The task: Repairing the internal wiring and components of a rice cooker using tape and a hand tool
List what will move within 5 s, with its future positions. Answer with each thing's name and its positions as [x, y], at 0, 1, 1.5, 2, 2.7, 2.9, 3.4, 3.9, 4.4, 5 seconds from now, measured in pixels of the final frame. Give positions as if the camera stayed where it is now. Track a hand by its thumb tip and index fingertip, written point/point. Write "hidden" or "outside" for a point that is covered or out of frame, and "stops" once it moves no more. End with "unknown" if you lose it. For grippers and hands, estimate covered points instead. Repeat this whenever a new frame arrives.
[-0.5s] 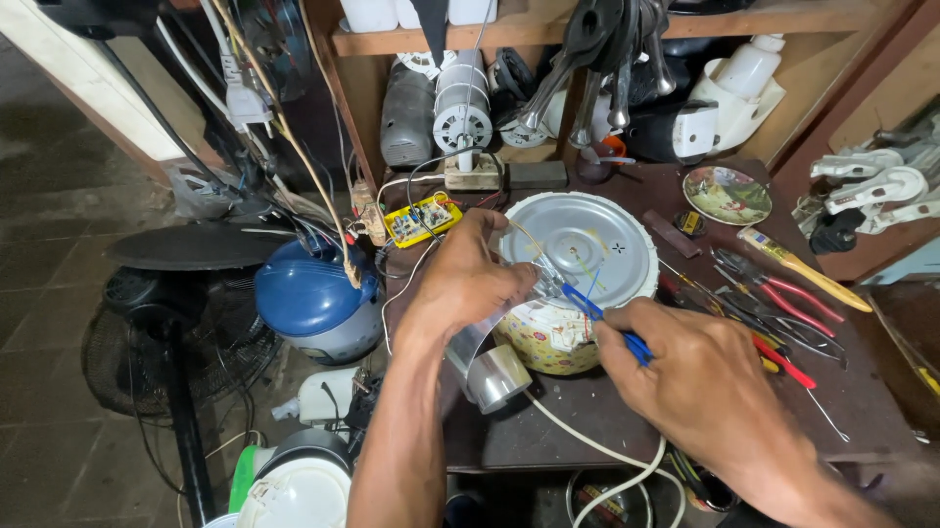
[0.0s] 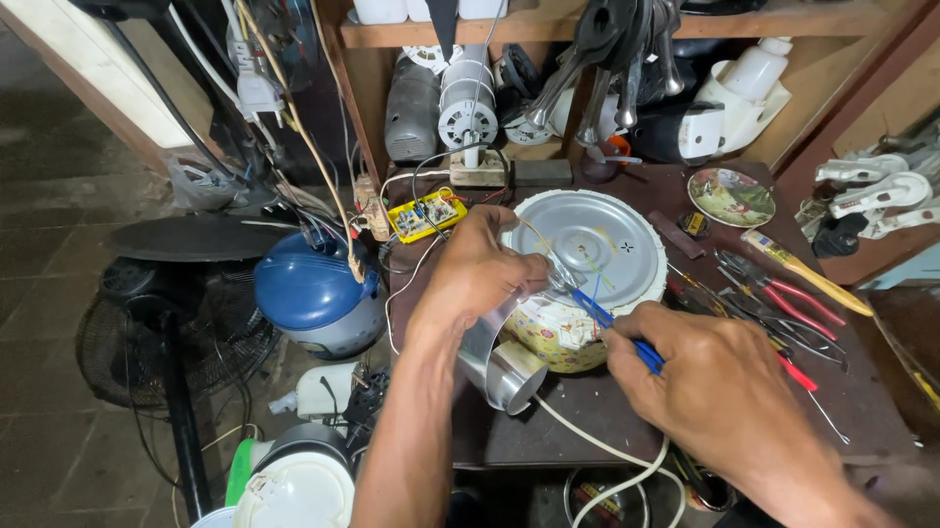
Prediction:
blue utility knife: [609, 323] [632, 315] [696, 196] [568, 222] [561, 225] [571, 212] [643, 195] [705, 303] [698, 335] [698, 335]
roll of silver foil tape: [504, 367] [509, 368] [492, 357] [489, 358] [507, 368] [478, 342] [449, 336] [472, 372] [472, 391] [458, 396]
left hand: [546, 272]/[520, 223] [527, 250]/[516, 228] [528, 266]/[510, 230] [522, 262]/[500, 237] [520, 240]/[505, 232] [505, 256]/[489, 220] [464, 303]/[463, 252] [483, 331]/[435, 283] [550, 389]/[504, 347] [560, 408]/[491, 344]
right hand: [619, 347]/[629, 347] [634, 325]/[640, 323] [724, 253]/[731, 224] [553, 269]/[582, 243] [557, 266]/[569, 255] [556, 250]/[577, 246] [609, 235]/[629, 236] [703, 315]/[712, 316] [674, 236]/[653, 213] [576, 240]/[563, 222]

